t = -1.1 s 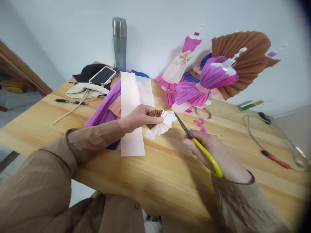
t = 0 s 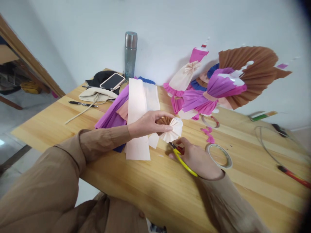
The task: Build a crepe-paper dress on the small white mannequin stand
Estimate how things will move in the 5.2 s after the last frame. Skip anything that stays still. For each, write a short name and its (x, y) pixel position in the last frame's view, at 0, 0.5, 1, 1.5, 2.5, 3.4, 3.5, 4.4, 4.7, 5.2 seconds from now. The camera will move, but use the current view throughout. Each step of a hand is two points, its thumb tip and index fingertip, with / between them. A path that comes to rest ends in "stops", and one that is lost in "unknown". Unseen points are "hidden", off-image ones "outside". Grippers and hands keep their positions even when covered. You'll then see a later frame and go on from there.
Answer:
yellow and red handled scissors: (177, 153) (180, 156) (180, 156) (180, 156) (178, 149) (201, 148) (206, 148) (202, 150) stops
brown and cream pleated paper rosette: (170, 128) (171, 137) (174, 142) (181, 135) (168, 124) (172, 133) (173, 134) stops
left hand: (173, 130)/(176, 121) (174, 142)/(181, 119) (177, 142)/(183, 121) (183, 132)/(177, 134) (174, 126)/(170, 129) (178, 140)/(174, 138) (179, 141)/(174, 138) (176, 142)/(174, 140) stops

